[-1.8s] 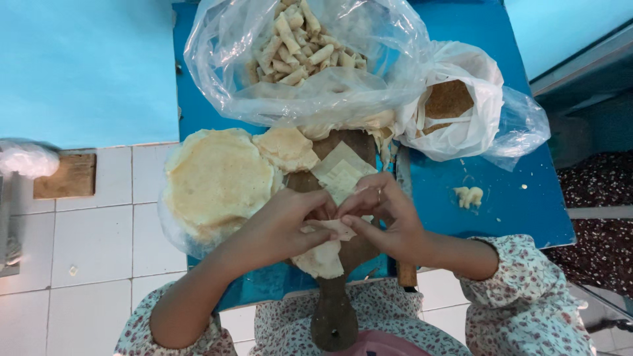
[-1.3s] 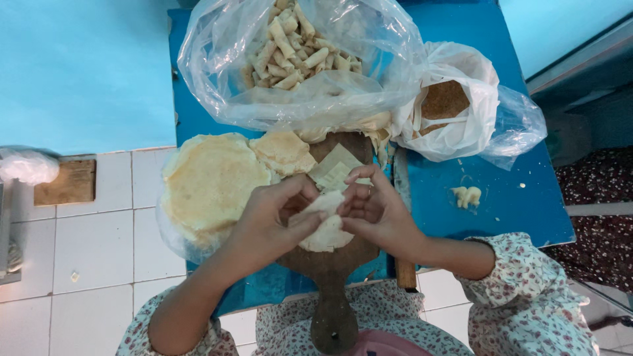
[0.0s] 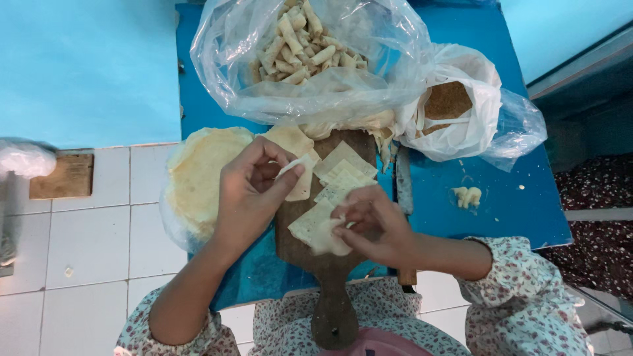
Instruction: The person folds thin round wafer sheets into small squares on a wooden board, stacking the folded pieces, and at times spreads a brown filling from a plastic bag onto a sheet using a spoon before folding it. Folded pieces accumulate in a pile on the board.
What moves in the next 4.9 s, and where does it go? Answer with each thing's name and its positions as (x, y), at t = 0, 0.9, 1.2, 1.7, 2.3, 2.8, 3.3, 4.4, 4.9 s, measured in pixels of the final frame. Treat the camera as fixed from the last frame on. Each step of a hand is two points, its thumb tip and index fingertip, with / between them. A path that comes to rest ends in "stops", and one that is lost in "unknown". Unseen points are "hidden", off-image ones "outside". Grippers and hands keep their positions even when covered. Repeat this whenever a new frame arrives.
small pale wafer wrapper: (300, 175) (214, 189) (269, 203) (352, 224) (355, 213) stops
lacy cut wafer piece: (318, 227) (348, 227) (348, 227) (348, 227) (348, 227) (348, 227) (348, 227) hidden hidden
yellowish wafer scrap: (336, 233) (313, 195) (299, 152) (291, 147) stops
left hand: (299, 171)/(284, 168) (204, 193)/(192, 187) (256, 215)/(245, 208) (340, 232)/(337, 204) (336, 220)/(336, 200) (333, 221)/(337, 202) (332, 211)/(335, 198) (341, 253)/(346, 235) (333, 255)/(344, 227)
right hand: (337, 233)/(344, 202) (330, 202)/(336, 177) (305, 201)/(308, 164) (363, 221)/(361, 180) (377, 207)/(379, 173) (382, 211)/(379, 181) (392, 202)/(391, 173) (468, 218)/(461, 200) (388, 217)/(359, 197)

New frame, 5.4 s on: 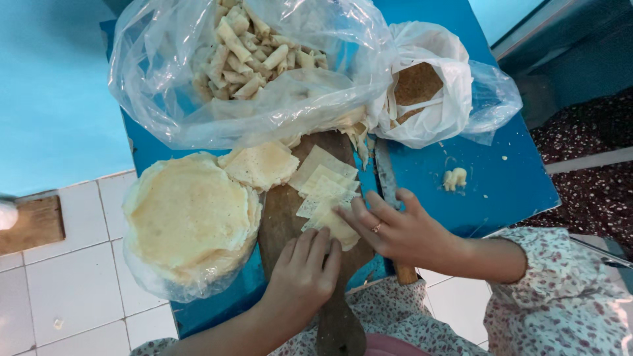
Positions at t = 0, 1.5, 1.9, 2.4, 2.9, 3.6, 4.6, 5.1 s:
left hand: (327, 270)/(330, 240) (330, 260)/(329, 237) (330, 264)/(327, 238) (330, 259)/(325, 218) (332, 263)/(324, 220) (331, 263)/(322, 220) (341, 269)/(332, 234) (345, 268)/(337, 232)
right hand: (370, 226)/(340, 206) (363, 197)/(323, 184) (362, 191)/(331, 171) (357, 188)/(318, 169) (363, 177)/(322, 162) (345, 174)/(304, 152) (478, 223)/(480, 191) (492, 225)/(488, 208)

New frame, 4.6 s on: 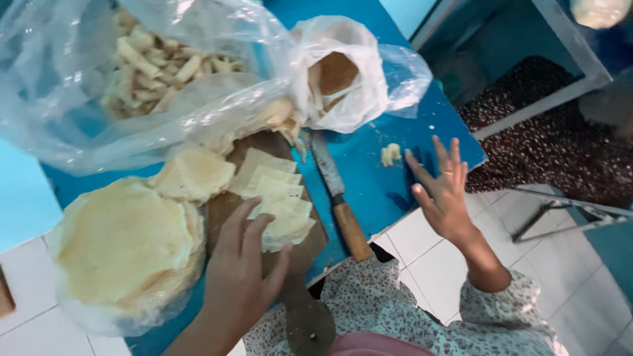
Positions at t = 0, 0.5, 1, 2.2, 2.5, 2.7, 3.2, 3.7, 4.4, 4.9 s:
white plastic spoon: (315, 86) (315, 86) (315, 86) (315, 86) (320, 71) (323, 61) (330, 60) (357, 77) (317, 207) (316, 209)
left hand: (287, 248)/(269, 216) (292, 247)/(274, 214) (288, 244)/(272, 211) (281, 231)/(264, 201) (281, 236)/(265, 203) (283, 236)/(266, 204) (282, 234)/(267, 203) (271, 229)/(257, 222) (270, 235)/(253, 227) (270, 234)/(256, 226)
right hand: (411, 183)/(406, 155) (423, 183)/(420, 169) (447, 146)/(417, 157) (335, 120)/(342, 87) (333, 86)/(334, 63) (339, 71)/(339, 47) (336, 67)/(340, 34) (393, 64)/(411, 32) (353, 196)/(360, 172) (350, 204)/(357, 185)

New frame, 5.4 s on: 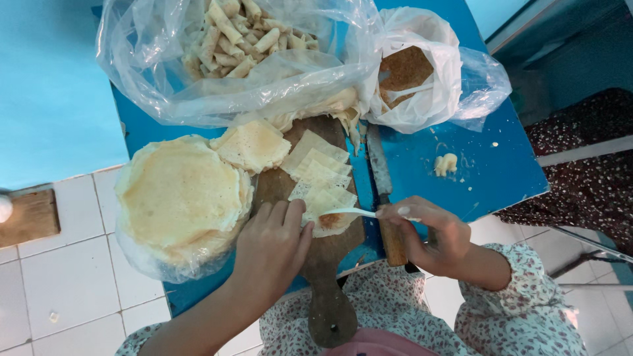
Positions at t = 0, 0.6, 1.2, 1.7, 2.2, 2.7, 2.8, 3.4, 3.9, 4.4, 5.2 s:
white plastic spoon: (354, 211) (355, 210) (365, 192) (408, 72) stops
left hand: (310, 226)/(301, 213) (308, 227)/(298, 210) (308, 226)/(298, 211) (307, 228)/(296, 215) (305, 224)/(299, 215) (309, 220)/(303, 203) (307, 217)/(306, 201) (315, 224)/(305, 193) (321, 231)/(309, 199) (319, 233)/(325, 209) (310, 255)/(324, 217)
right hand: (397, 219)/(406, 205) (397, 218)/(406, 208) (404, 180)/(420, 154) (441, 126)/(474, 92) (346, 228)/(355, 197) (344, 219)/(360, 184) (343, 219)/(358, 185) (336, 215)/(356, 189) (331, 224)/(342, 198) (335, 224)/(344, 201) (337, 224)/(349, 203)

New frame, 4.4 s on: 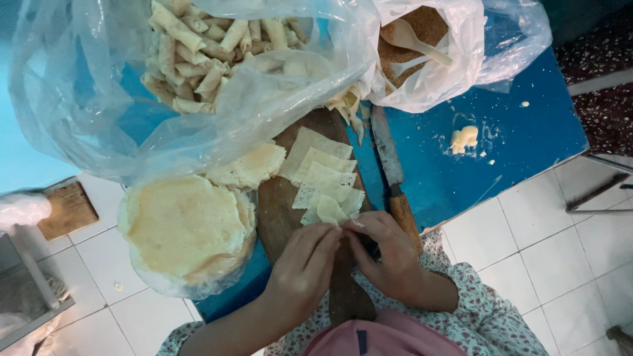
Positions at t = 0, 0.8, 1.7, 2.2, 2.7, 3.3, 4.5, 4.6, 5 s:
left hand: (333, 251)/(336, 231) (328, 266)/(336, 229) (326, 263)/(331, 228) (322, 247)/(331, 225) (321, 241)/(325, 226) (327, 246)/(330, 218) (326, 241)/(327, 214) (327, 244)/(329, 215) (321, 229)/(325, 205)
right hand: (348, 235)/(355, 220) (351, 235)/(360, 220) (351, 243)/(340, 223) (342, 229)/(321, 202) (357, 223)/(322, 202) (347, 222)/(332, 197) (351, 232)/(337, 215) (350, 228)/(336, 214) (342, 219)/(332, 197)

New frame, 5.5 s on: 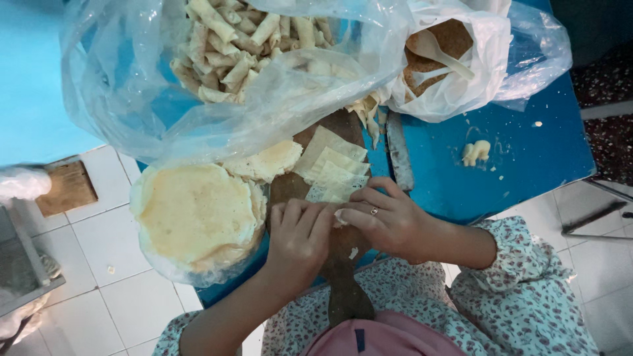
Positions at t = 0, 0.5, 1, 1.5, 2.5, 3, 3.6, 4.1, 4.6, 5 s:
loose stack of round wafer sheets: (198, 215) (198, 215) (198, 215) (198, 215) (242, 233) (368, 216) (421, 183) (416, 192) (420, 202) (447, 229)
plastic-wrapped pack of round wafer sheets: (196, 271) (196, 271) (196, 271) (196, 271) (196, 271) (210, 214) (151, 250) (252, 247) (241, 289) (250, 294)
left hand: (329, 228)/(333, 206) (326, 219)/(328, 202) (325, 223)/(320, 188) (279, 242)/(228, 214) (298, 292)/(272, 274) (180, 232)/(157, 220) (179, 275)/(125, 297) (293, 304)/(274, 278) outside outside/(299, 353)
right hand: (353, 226)/(344, 211) (353, 226)/(344, 220) (343, 208)/(341, 202) (323, 148)/(349, 144) (292, 274)/(254, 168) (389, 244)/(407, 130) (441, 212)/(487, 105) (438, 222)/(479, 115) (439, 235)/(489, 127) (465, 267)/(537, 160)

